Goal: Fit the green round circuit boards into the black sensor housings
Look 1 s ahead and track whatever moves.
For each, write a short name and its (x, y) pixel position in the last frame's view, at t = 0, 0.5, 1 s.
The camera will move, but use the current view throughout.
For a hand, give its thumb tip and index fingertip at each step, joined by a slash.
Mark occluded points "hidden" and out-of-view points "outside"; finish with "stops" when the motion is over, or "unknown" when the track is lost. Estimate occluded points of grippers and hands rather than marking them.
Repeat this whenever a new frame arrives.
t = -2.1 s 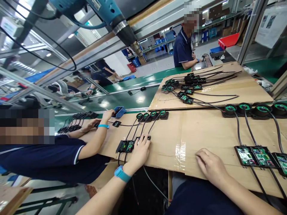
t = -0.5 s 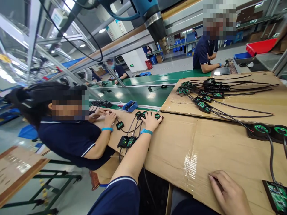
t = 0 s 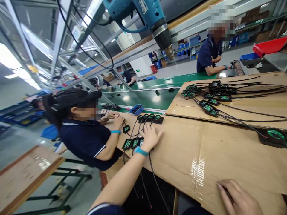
assembled sensor with cabled circuit box: (147, 144) (138, 145) (137, 143)
assembled sensor with cabled circuit box: (141, 143) (134, 143) (133, 139)
left hand: (161, 131)/(153, 124) (140, 147)/(137, 140) (83, 198)/(86, 194)

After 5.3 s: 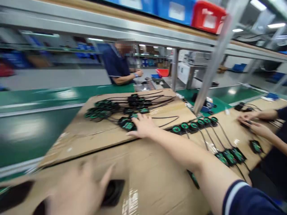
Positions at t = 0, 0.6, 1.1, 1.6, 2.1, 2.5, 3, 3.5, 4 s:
black sensor housing: hidden hidden hidden (102, 186) (112, 194) (115, 195) (128, 183) (124, 168) (124, 168)
round green circuit board with cabled box: hidden hidden (88, 113) (63, 116) (111, 87) (111, 100) (129, 79) (144, 170) (142, 169)
left hand: (122, 164)/(114, 158) (122, 171)/(118, 172) (129, 163)/(123, 169) (101, 174)/(109, 167) (87, 172)/(113, 163) (119, 167)/(126, 167) (138, 193)/(135, 166) (132, 172)/(127, 161) (131, 170)/(128, 159)
right hand: (128, 135)/(135, 121) (110, 123)/(115, 112) (81, 118)/(90, 113) (64, 123)/(65, 115) (102, 91)/(117, 84) (101, 98)/(118, 92) (121, 83)/(132, 76) (145, 177)/(146, 170) (142, 177)/(140, 168)

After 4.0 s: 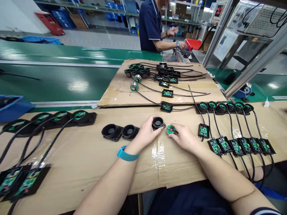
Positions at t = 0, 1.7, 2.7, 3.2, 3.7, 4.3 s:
black sensor housing: (157, 124) (166, 131) (160, 127) (193, 115) (206, 109) (201, 110)
round green circuit board with cabled box: (170, 130) (168, 130) (162, 125) (195, 114) (205, 108) (209, 109)
left hand: (162, 127)/(160, 118) (145, 120)/(146, 111) (165, 129)/(161, 119) (192, 116)/(193, 107) (207, 111)/(210, 104) (221, 133)/(219, 119)
right hand: (170, 135)/(168, 128) (162, 136)/(162, 130) (181, 178)/(181, 156) (198, 176)/(198, 151) unknown

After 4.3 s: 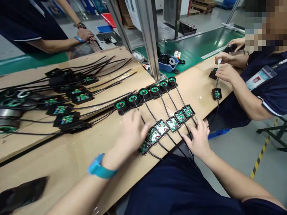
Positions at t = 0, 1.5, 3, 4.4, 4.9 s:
black sensor housing: (29, 191) (29, 191) (29, 191) (29, 191) (6, 186)
round green circuit board with cabled box: (121, 105) (124, 104) (121, 106) hidden (143, 91)
round green circuit board with cabled box: (7, 127) (7, 127) (7, 127) (7, 127) outside
assembled sensor with cabled circuit box: (153, 136) (153, 136) (170, 118) hidden hidden
assembled sensor with cabled circuit box: (162, 127) (162, 127) (177, 111) hidden hidden
assembled sensor with cabled circuit box: (173, 124) (184, 116) (189, 103) stops
assembled sensor with cabled circuit box: (181, 116) (194, 103) (198, 98) hidden hidden
assembled sensor with cabled circuit box: (188, 112) (201, 98) (205, 94) hidden hidden
left hand: (148, 122)/(142, 109) (189, 121)/(184, 114) (163, 130)/(155, 115) (77, 147)/(48, 140) (24, 179)/outside
right hand: (184, 134)/(187, 128) (198, 108)/(196, 106) (171, 125)/(176, 113) unknown

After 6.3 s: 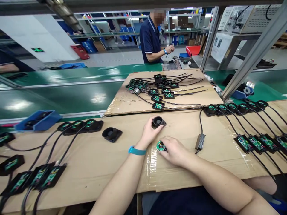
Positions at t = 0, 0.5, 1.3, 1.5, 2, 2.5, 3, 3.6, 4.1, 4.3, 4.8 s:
black sensor housing: (158, 122) (165, 130) (166, 132) (163, 131) (166, 132) (167, 132) (167, 134) (170, 134) (162, 135) (166, 134) (163, 135)
round green circuit board with cabled box: (161, 146) (169, 128) (168, 130) (166, 130) (168, 131) (168, 131) (169, 131) (170, 133) (163, 134) (169, 133) (163, 134)
left hand: (163, 125)/(158, 118) (169, 133)/(168, 123) (168, 135)/(169, 126) (168, 136)/(168, 126) (169, 138)/(168, 127) (172, 137)/(169, 127) (171, 136)/(169, 127) (171, 140)/(169, 123) (150, 118)/(147, 113) (149, 119)/(147, 115) (172, 136)/(164, 133)
right hand: (160, 151)/(159, 145) (167, 133)/(167, 122) (168, 132)/(167, 125) (166, 135)/(164, 127) (165, 138)/(167, 127) (172, 136)/(169, 128) (174, 138)/(174, 141) (167, 141)/(166, 132) (163, 139)/(162, 131) (162, 139)/(161, 130) (174, 128)/(174, 123)

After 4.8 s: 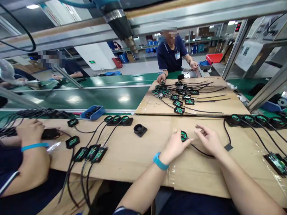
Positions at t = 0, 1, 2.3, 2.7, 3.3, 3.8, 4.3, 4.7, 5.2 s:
black sensor housing: (183, 137) (125, 128) stops
black sensor housing: (140, 130) (140, 130) (165, 123) (167, 125) (173, 128) (179, 133) (178, 134) (180, 134) (183, 135)
round green circuit board with cabled box: (183, 136) (125, 127) (122, 127) stops
round green circuit board with cabled box: (161, 95) (161, 95) (166, 105) (186, 137) (187, 130) (181, 131) (179, 132) (181, 132) (185, 133)
left hand: (193, 140)/(184, 135) (127, 126)/(128, 119) (169, 125)/(165, 120) (172, 126)/(166, 121) (178, 131)/(173, 123) (183, 135)/(182, 127) (181, 137)/(179, 129) (183, 138)/(180, 129) (178, 138)/(176, 121)
right hand: (196, 132)/(195, 127) (183, 122)/(181, 118) (163, 107)/(164, 102) (187, 139)/(183, 134) (186, 134)/(186, 126) (182, 135)/(182, 127) (179, 135)/(183, 130) (181, 137)/(182, 133) (182, 137)/(182, 132)

